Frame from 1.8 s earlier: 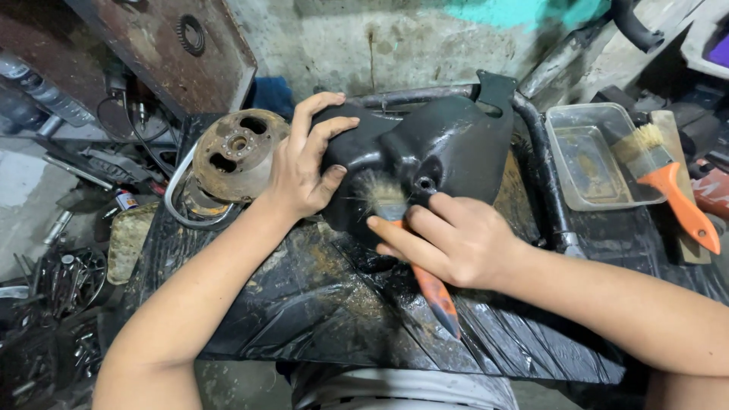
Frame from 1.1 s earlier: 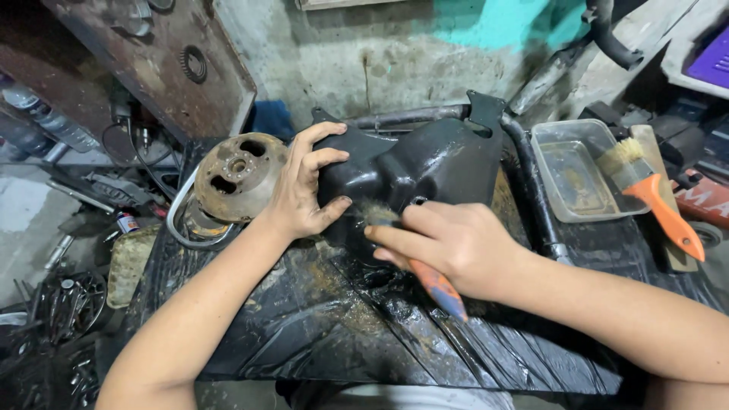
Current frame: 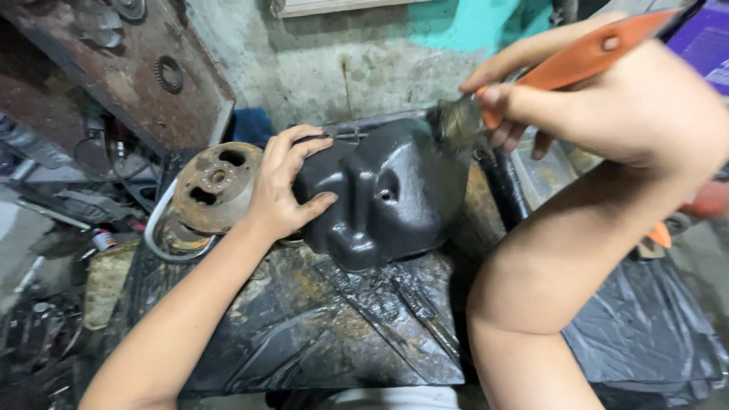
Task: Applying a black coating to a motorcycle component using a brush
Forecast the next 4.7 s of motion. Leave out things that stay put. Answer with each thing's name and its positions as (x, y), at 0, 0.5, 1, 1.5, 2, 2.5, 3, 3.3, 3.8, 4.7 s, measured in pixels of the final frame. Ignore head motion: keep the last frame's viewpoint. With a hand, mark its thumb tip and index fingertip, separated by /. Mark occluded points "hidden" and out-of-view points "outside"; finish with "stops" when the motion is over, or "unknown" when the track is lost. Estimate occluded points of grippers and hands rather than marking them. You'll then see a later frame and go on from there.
orange-handled paintbrush with dirty bristles: (541, 77) (492, 93) (480, 69) (469, 72) (418, 107) (388, 124) (483, 72) (518, 58) (525, 39) (454, 59)
left hand: (336, 195)/(328, 142) (334, 198)/(326, 142) (331, 208)/(328, 142) (333, 208)/(327, 143) (341, 216)/(327, 143) (343, 214)/(324, 146) (343, 201)/(330, 147) stops
right hand: (487, 90)/(469, 90) (442, 121)/(429, 116) (429, 93)/(436, 108) (452, 96)/(433, 102) (378, 140)/(369, 131) (353, 161)/(337, 158) (447, 93)/(425, 95) (490, 76)/(466, 88) (492, 55)/(495, 54) (424, 64)/(452, 112)

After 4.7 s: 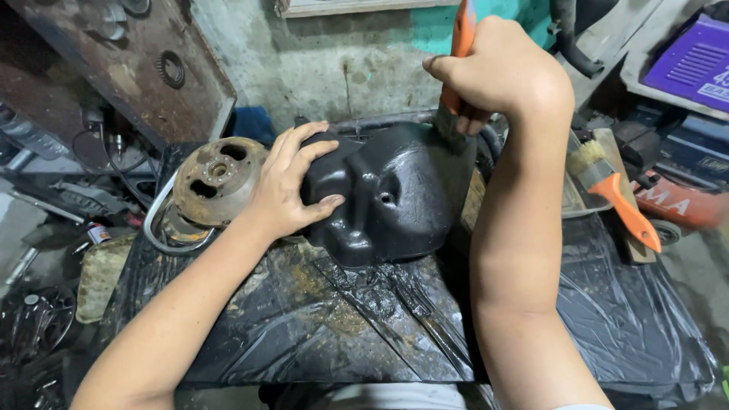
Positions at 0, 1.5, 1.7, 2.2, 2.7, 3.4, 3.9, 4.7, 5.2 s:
orange-handled paintbrush with dirty bristles: (458, 63) (418, 74) (462, 70) (503, 81) (498, 70) (503, 82) (437, 79) (361, 125) (475, 81)
left hand: (343, 196)/(334, 145) (343, 197)/(340, 151) (343, 197)/(340, 150) (344, 197)/(340, 149) (343, 198)/(326, 143) (343, 198)/(318, 141) (340, 198)/(315, 142) (337, 196)/(314, 142) (339, 197)/(317, 148)
right hand: (429, 66)/(454, 114) (410, 67)/(413, 105) (450, 56)/(448, 82) (484, 71)/(479, 85) (474, 75)/(482, 73) (476, 76)/(494, 90) (403, 76)/(478, 87) (324, 141)/(384, 152) (447, 58)/(465, 84)

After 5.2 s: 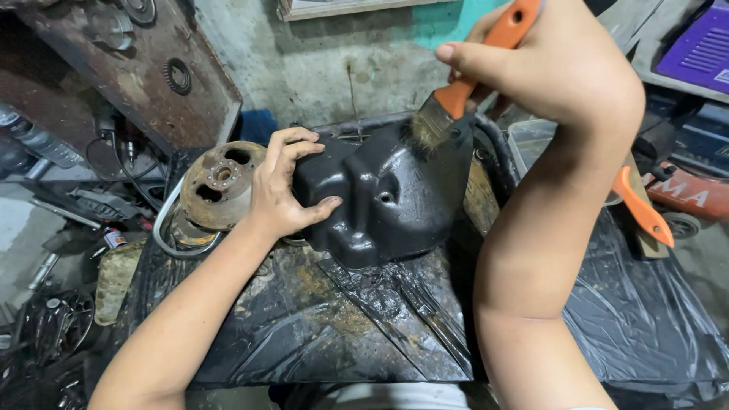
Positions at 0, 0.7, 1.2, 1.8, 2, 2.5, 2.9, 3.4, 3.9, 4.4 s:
black plastic motorcycle cover: (380, 192) (381, 191) (381, 193) (383, 196) (382, 196) (394, 237) (383, 216) (385, 207) (402, 225) (379, 222)
orange-handled paintbrush with dirty bristles: (473, 74) (525, 48) (478, 75) (477, 79) (455, 82) (344, 191) (362, 162) (384, 147) (332, 205) (357, 161)
left hand: (341, 195)/(318, 147) (341, 197)/(318, 146) (340, 195)/(318, 146) (341, 199)/(323, 149) (342, 197)/(324, 148) (338, 203)/(322, 150) (338, 198)/(325, 149) (341, 197)/(318, 144) (318, 190)/(318, 138) (333, 192)/(319, 140)
right hand: (444, 52)/(463, 78) (497, 42)/(502, 55) (461, 75)/(470, 87) (445, 56)/(461, 108) (410, 63)/(429, 116) (305, 209)/(368, 233) (335, 176)/(362, 198) (334, 175)/(398, 181) (334, 221)/(358, 229) (363, 181)/(402, 174)

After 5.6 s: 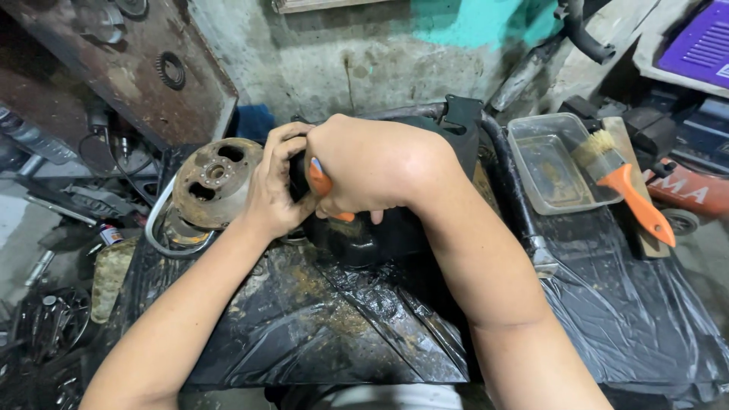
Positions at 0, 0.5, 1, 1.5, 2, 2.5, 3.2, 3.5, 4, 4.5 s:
black plastic motorcycle cover: (393, 222) (373, 210) (380, 190) (380, 187) (366, 186) (375, 177) (378, 176) (378, 176) (369, 190) (376, 177)
orange-handled paintbrush with dirty bristles: (327, 194) (373, 156) (487, 110) (483, 99) (407, 175) (459, 117) (512, 91) (451, 137) (398, 150) (503, 85)
left hand: (331, 184)/(309, 145) (324, 189)/(311, 140) (336, 204)/(316, 129) (335, 186)/(321, 136) (326, 177)/(315, 134) (319, 170)/(316, 138) stops
right hand: (326, 209)/(326, 181) (366, 173)/(388, 183) (471, 115)/(470, 134) (472, 110)/(468, 136) (391, 196)/(388, 192) (432, 132)/(437, 138) (494, 94)/(491, 106) (437, 157)/(432, 168) (380, 173)/(386, 174) (482, 90)/(483, 104)

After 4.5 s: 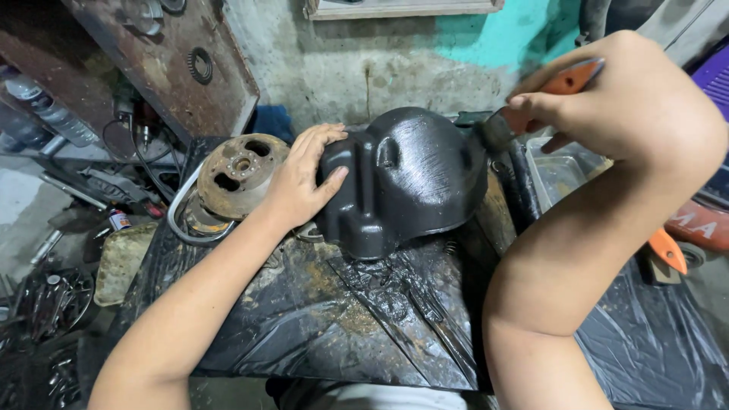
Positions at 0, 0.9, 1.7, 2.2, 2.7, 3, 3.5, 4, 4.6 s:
black plastic motorcycle cover: (401, 180) (402, 181) (399, 183) (401, 180) (400, 184) (388, 180) (402, 169) (400, 168) (373, 163)
orange-handled paintbrush with dirty bristles: (538, 100) (439, 124) (414, 128) (430, 105) (420, 131) (427, 169) (543, 107) (499, 133) (405, 193)
left hand: (346, 167)/(345, 138) (346, 165)/(345, 137) (346, 164)/(346, 135) (346, 163)/(345, 136) (346, 164)/(344, 136) (346, 163)/(345, 135) (341, 153)/(335, 136) (336, 147)/(332, 137) (336, 149)/(332, 136)
right hand: (517, 104)/(516, 117) (421, 143)/(418, 139) (413, 151)/(394, 143) (415, 124)/(405, 117) (403, 146)/(402, 159) (419, 182)/(415, 187) (520, 121)/(518, 128) (481, 156)/(478, 156) (411, 211)/(388, 219)

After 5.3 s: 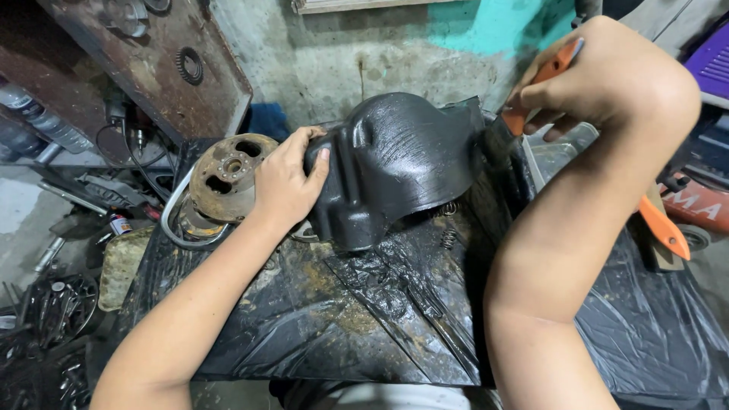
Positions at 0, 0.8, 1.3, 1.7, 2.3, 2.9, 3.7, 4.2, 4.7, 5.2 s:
black plastic motorcycle cover: (391, 166) (389, 168) (392, 193) (344, 179) (396, 130) (385, 179) (363, 174) (385, 162) (392, 169) (391, 168)
orange-handled paintbrush with dirty bristles: (530, 97) (473, 141) (399, 149) (371, 194) (340, 230) (398, 117) (397, 151) (451, 139) (564, 73) (533, 90)
right hand: (516, 104)/(517, 118) (459, 147)/(458, 170) (386, 173)/(380, 167) (382, 208)/(380, 213) (347, 237)/(336, 254) (379, 135)/(379, 136) (374, 160)/(389, 166) (422, 146)/(431, 152) (543, 63)/(553, 77) (522, 77)/(529, 87)

